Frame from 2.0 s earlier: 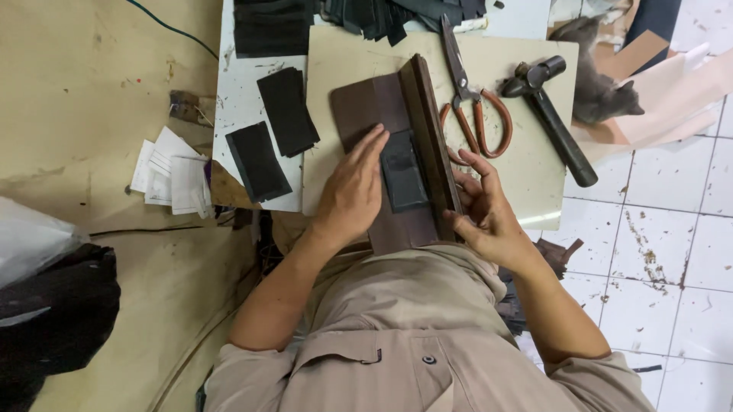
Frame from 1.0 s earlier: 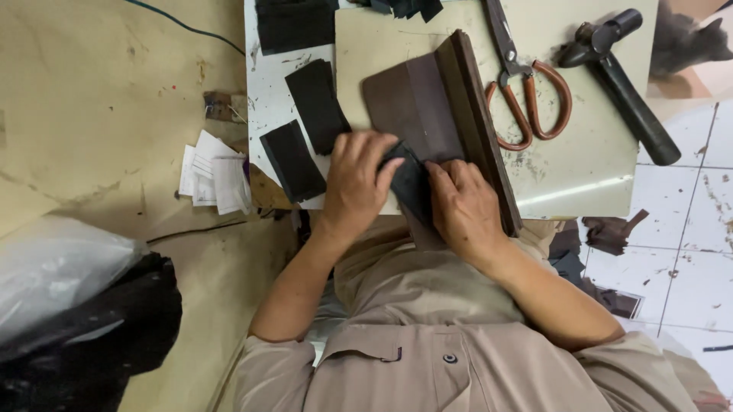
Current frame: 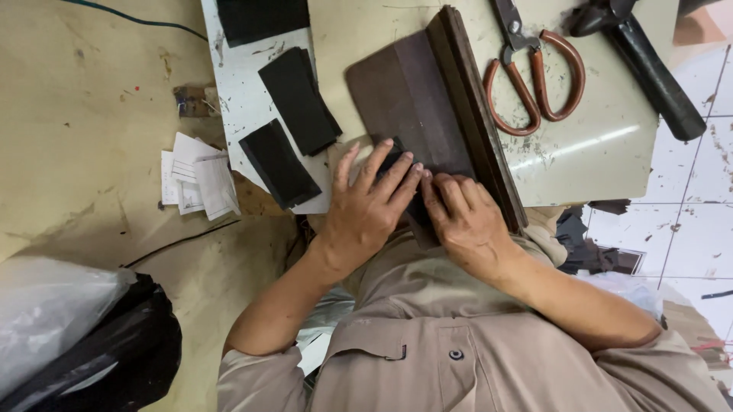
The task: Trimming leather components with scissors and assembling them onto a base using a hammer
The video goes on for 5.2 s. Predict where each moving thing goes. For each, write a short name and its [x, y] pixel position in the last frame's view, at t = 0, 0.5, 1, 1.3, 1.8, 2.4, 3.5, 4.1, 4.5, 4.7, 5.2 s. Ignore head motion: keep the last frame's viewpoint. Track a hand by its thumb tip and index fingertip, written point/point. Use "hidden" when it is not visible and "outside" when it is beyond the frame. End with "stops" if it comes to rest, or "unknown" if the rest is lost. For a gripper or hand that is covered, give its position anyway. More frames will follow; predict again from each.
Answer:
small black leather piece: [410, 185] [409, 186] [409, 182] [408, 181] [402, 181] [396, 176] [481, 229] [570, 200] [654, 106] [637, 128] [636, 156]
black-handled hammer: [644, 61] [644, 61] [644, 61] [644, 61] [644, 61] [644, 61] [644, 61] [636, 48] [630, 29] [701, 70] [663, 118]
left hand: [411, 178]/[417, 157] [414, 189]/[416, 166] [414, 198]/[433, 182] [418, 206]/[434, 189] [416, 216]/[427, 197] [414, 209]/[420, 197] [460, 208]/[456, 187] [580, 183]/[561, 190] [628, 115]/[617, 127] [638, 121]/[636, 115] [645, 143]/[642, 138]
right hand: [436, 203]/[419, 179] [448, 210]/[434, 190] [452, 218]/[439, 199] [459, 226]/[446, 206] [449, 208]/[427, 184] [430, 181]/[398, 153] [531, 235]/[523, 229] [687, 88]/[687, 68] [663, 39]/[683, 5] outside [691, 146]/outside

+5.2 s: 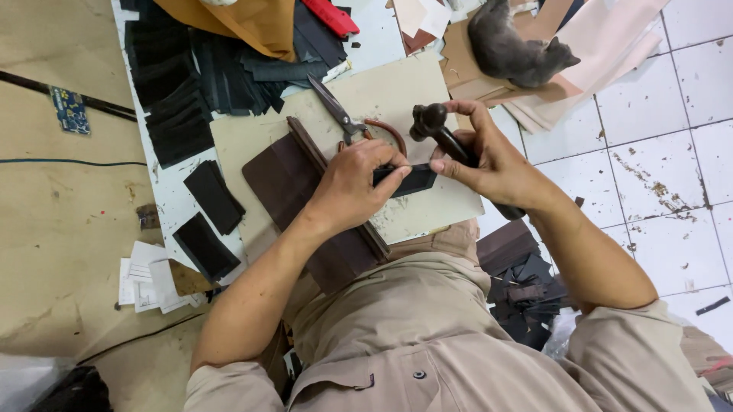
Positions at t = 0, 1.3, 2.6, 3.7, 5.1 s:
small black leather piece: [405, 180] [432, 162] [426, 148] [416, 154] [416, 161]
black-handled hammer: [463, 154] [466, 141] [494, 129] [474, 159] [472, 179]
left hand: [402, 170]/[404, 168] [427, 162]/[421, 160] [430, 187]/[446, 153] [434, 200]/[436, 169] [426, 229]/[420, 199]
right hand: [432, 166]/[439, 105] [449, 155]/[447, 89] [476, 124]/[479, 90] [458, 159]/[455, 135] [447, 179]/[438, 149]

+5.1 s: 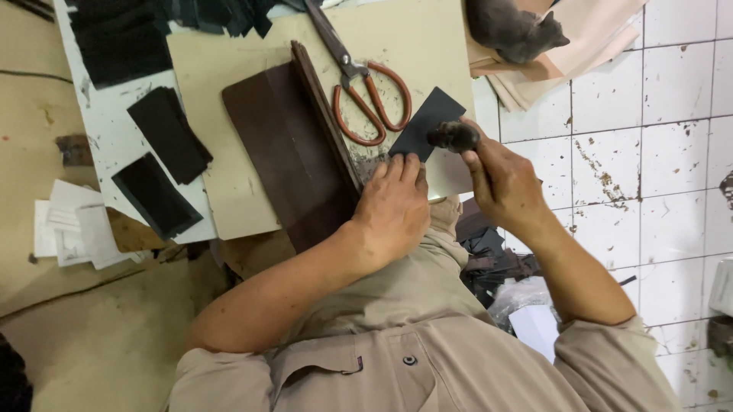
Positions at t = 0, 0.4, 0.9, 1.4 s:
black-handled hammer: [473, 152] [456, 162] [459, 174] [446, 188]
left hand: [424, 202]/[420, 169] [416, 201]/[416, 167] [404, 202]/[403, 187] [400, 203]/[404, 187]
right hand: [465, 149]/[458, 114] [450, 167]/[445, 135] [451, 178]/[443, 141] [441, 190]/[432, 156]

